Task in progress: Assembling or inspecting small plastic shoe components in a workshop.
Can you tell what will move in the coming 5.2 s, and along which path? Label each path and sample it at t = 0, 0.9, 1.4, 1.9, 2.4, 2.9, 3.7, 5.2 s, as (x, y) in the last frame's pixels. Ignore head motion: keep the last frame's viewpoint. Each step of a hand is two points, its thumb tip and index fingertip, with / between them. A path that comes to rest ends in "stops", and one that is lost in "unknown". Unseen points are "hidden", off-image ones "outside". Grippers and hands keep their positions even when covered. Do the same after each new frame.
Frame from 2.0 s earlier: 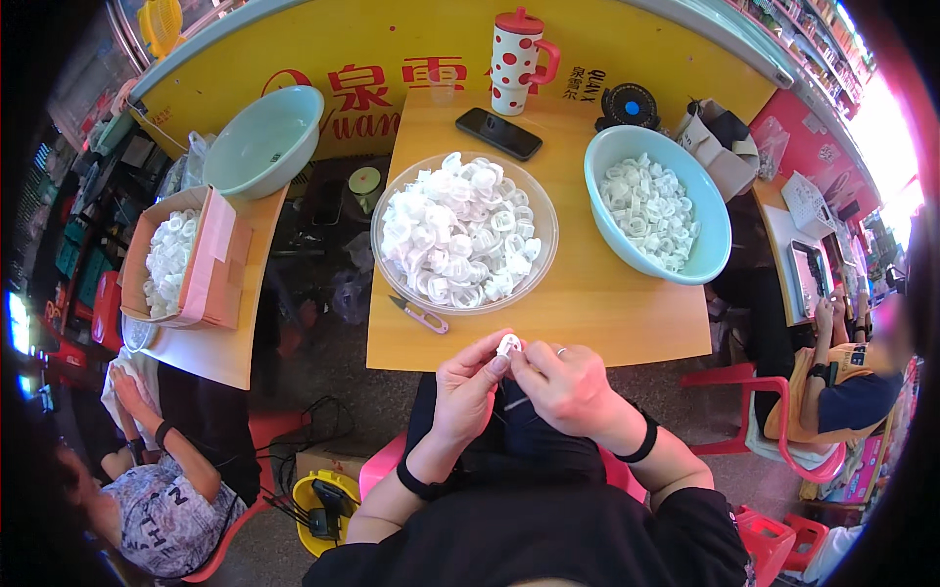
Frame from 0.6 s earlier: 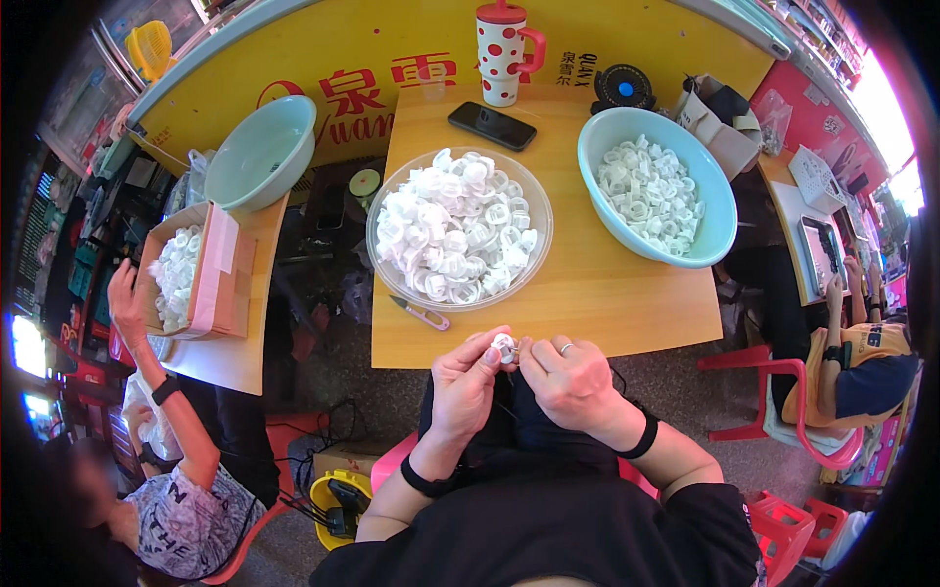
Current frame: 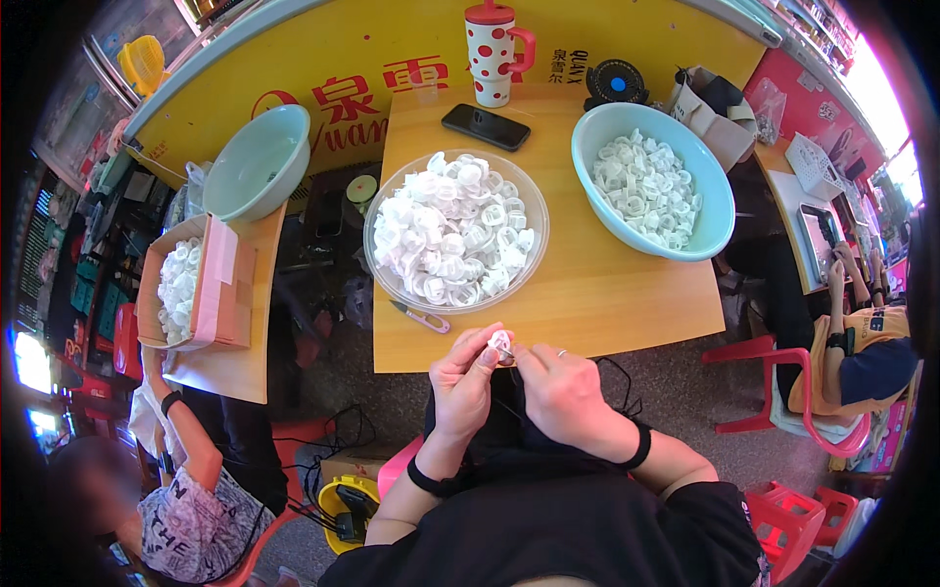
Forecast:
thin metal trimming tool: (514, 357) (513, 357) (518, 352) (516, 351) (517, 353) (516, 353) (519, 348) (561, 357)

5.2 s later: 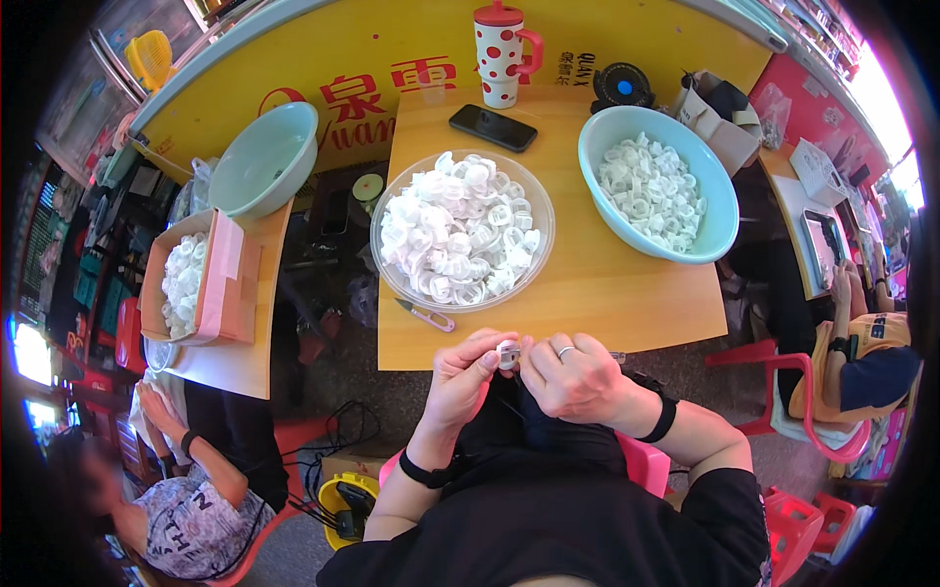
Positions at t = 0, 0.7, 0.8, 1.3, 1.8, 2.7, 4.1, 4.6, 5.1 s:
white plastic ring piece: (507, 354) (520, 365) (547, 337) hidden hidden hidden hidden hidden hidden
thin metal trimming tool: (566, 357) (531, 380) hidden hidden hidden hidden hidden (753, 202) hidden
left hand: (496, 355)/(514, 338) (517, 358)/(534, 329) (515, 357)/(533, 328) (512, 343)/(520, 317) (511, 346)/(521, 322) (505, 339)/(512, 317) (507, 332)/(524, 316) (500, 345)/(522, 336) (503, 338)/(524, 345)
right hand: (541, 367)/(537, 345) (522, 380)/(521, 359) (551, 349)/(554, 331) (521, 235)/(519, 208) (514, 245)/(523, 223) (510, 236)/(506, 219) (695, 284)/(703, 255) (732, 211)/(736, 198) (663, 104)/(662, 77)

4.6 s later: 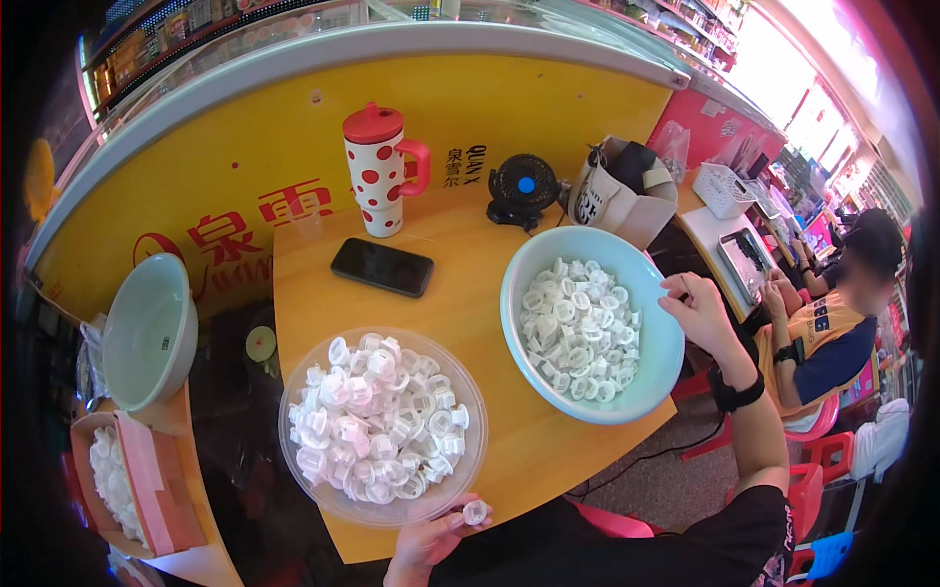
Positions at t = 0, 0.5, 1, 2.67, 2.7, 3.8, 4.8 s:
white plastic ring piece: (476, 512) (476, 518) (478, 513) (468, 502) (468, 502) (486, 516) (483, 540)
thin metal trimming tool: (686, 288) hidden hidden (548, 191) (547, 192) (556, 525) (500, 537)
small black desk fan: (526, 186) (526, 186) (521, 205) (519, 203) (519, 203) (544, 235) (544, 235)
left hand: (457, 518)/(475, 500) (461, 522)/(481, 512) (461, 524)/(479, 504) (454, 505)/(463, 485) (454, 505)/(463, 485) (470, 526)/(475, 496) (477, 552)/(476, 520)
right hand: (664, 305)/(666, 287) (570, 192)/(565, 159) (541, 208)/(529, 186) (537, 200)/(547, 195) (538, 200)/(547, 195) (566, 534)/(546, 525) (521, 544)/(505, 534)

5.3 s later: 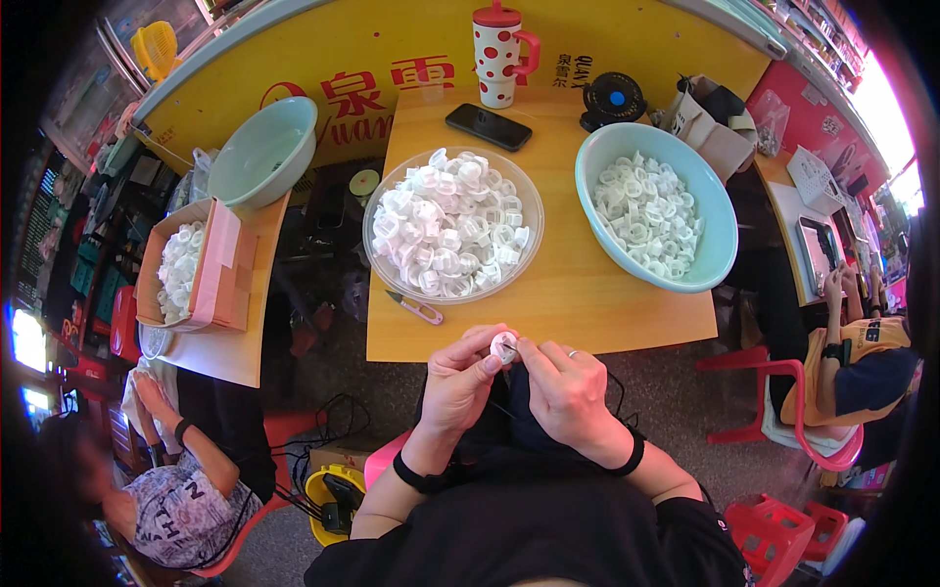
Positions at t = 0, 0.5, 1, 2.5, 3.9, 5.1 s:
thin metal trimming tool: (517, 351) (519, 350) (521, 350) (524, 350) (566, 363) (572, 356)
left hand: (497, 362)/(503, 329) (503, 366)/(506, 332) (504, 363)/(507, 327) (510, 363)/(516, 325) (498, 356)/(508, 327) (502, 349)/(523, 341)
right hand: (534, 371)/(525, 342) (531, 380)/(517, 345) (537, 371)/(531, 338) (545, 371)/(538, 341) (536, 370)/(538, 340) (549, 370)/(543, 349)

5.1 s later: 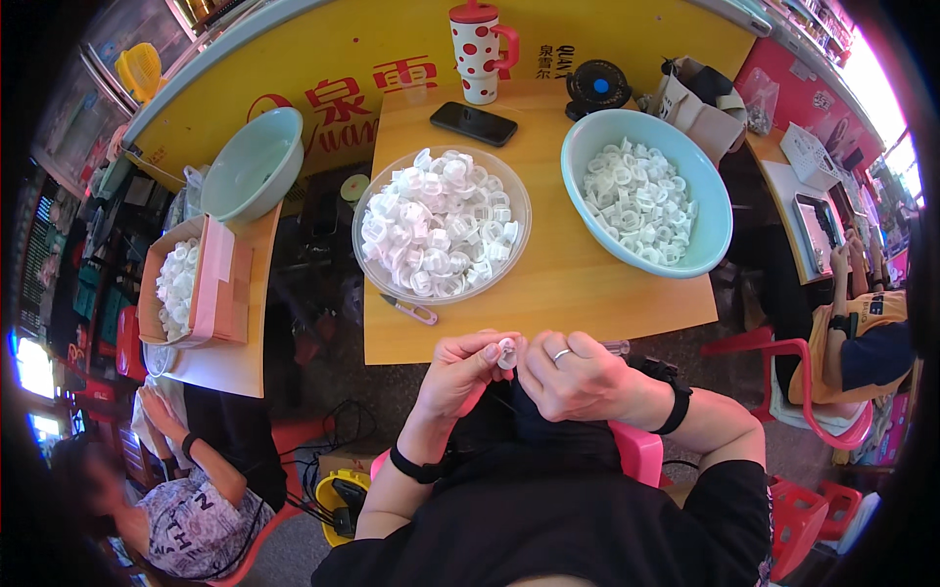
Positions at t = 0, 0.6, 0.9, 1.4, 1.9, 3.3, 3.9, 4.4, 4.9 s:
thin metal trimming tool: (567, 349) (571, 346) (566, 348) (567, 346) (530, 349) (530, 347) (559, 349) (561, 354) (594, 343)
left hand: (496, 346)/(517, 337) (489, 341)/(513, 335) (489, 344)/(514, 343) (487, 343)/(511, 338) (485, 341)/(513, 339) (475, 334)/(502, 336) (482, 345)/(507, 352) (490, 350)/(511, 355) (488, 352)/(509, 341)
right hand: (545, 365)/(537, 343) (540, 363)/(543, 343) (539, 361)/(533, 343) (545, 369)/(533, 350) (545, 365)/(533, 343) (546, 368)/(539, 354) (535, 368)/(523, 346) (538, 374)/(534, 355) (521, 380)/(508, 343)

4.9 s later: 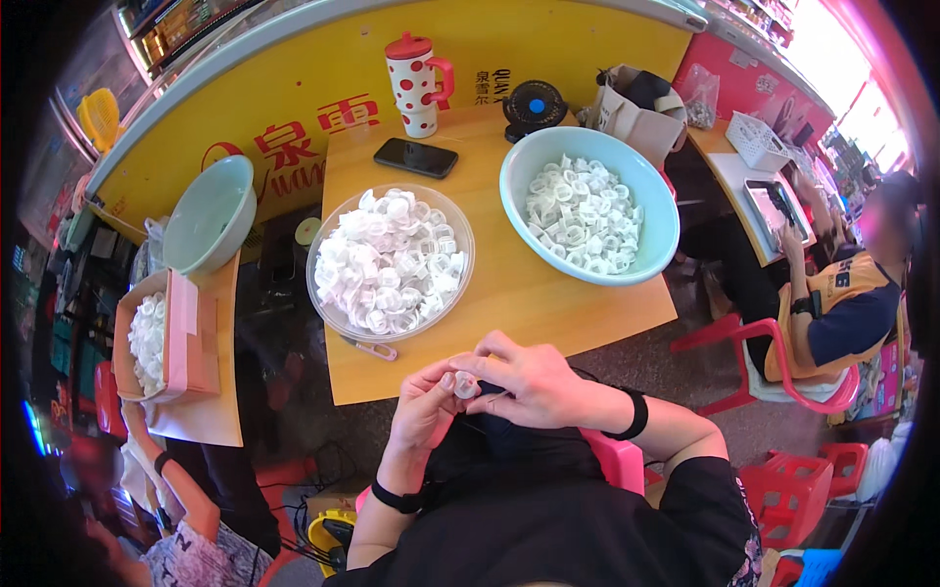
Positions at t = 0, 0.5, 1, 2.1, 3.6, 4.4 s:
white plastic ring piece: (464, 384) (565, 218) hidden hidden hidden hidden
thin metal trimming tool: (549, 358) (577, 344) (601, 331) (669, 318) (690, 292) (645, 260)
red plastic stool: (668, 185) (668, 185) (668, 185) (668, 185) (668, 185) (642, 203)
left hand: (448, 379)/(468, 366) (444, 372)/(459, 348) (282, 373)/(281, 359) (318, 351)/(321, 345) (485, 383)/(485, 364) (485, 362)/(485, 337)
right hand: (484, 402)/(465, 369) (556, 257)/(564, 233) (585, 333)/(591, 311) (650, 317)/(652, 305) (683, 249)/(672, 258) (660, 220)/(650, 234)

